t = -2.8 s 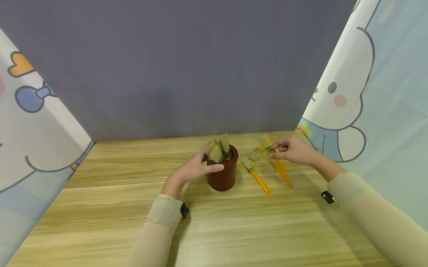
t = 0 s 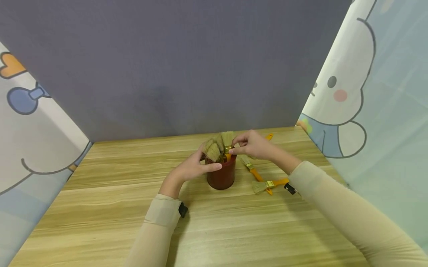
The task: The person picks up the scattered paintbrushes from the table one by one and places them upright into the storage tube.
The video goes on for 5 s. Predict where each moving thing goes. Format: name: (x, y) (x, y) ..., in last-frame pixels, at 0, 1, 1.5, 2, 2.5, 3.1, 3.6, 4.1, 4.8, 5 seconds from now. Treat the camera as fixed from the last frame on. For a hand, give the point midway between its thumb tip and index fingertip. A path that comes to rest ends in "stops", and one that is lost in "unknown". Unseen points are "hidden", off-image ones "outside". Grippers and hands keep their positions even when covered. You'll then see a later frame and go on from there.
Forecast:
orange-handled paintbrush: (274, 184) (274, 184) (270, 184) (269, 184) (260, 142) (227, 146) (226, 149) hidden hidden hidden
orange-handled paintbrush: (268, 139) (268, 139) (268, 139) (268, 139) (268, 139) (268, 139) (268, 139) (268, 139) (259, 152) (259, 154)

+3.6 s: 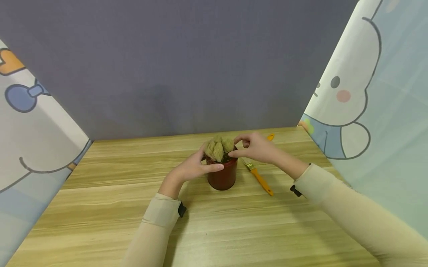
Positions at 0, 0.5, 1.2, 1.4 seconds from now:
orange-handled paintbrush: (270, 139) (270, 139) (263, 154) (263, 156)
right hand: (231, 152) (258, 149) (263, 155) (266, 158)

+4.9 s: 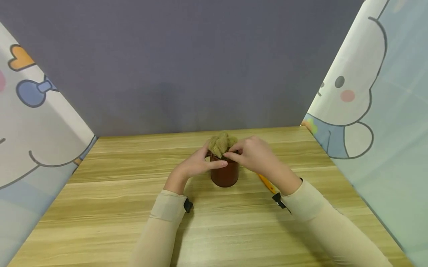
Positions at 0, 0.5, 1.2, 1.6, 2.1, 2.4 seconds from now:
right hand: (226, 158) (223, 150) (228, 137) (252, 157) (252, 167) (254, 162)

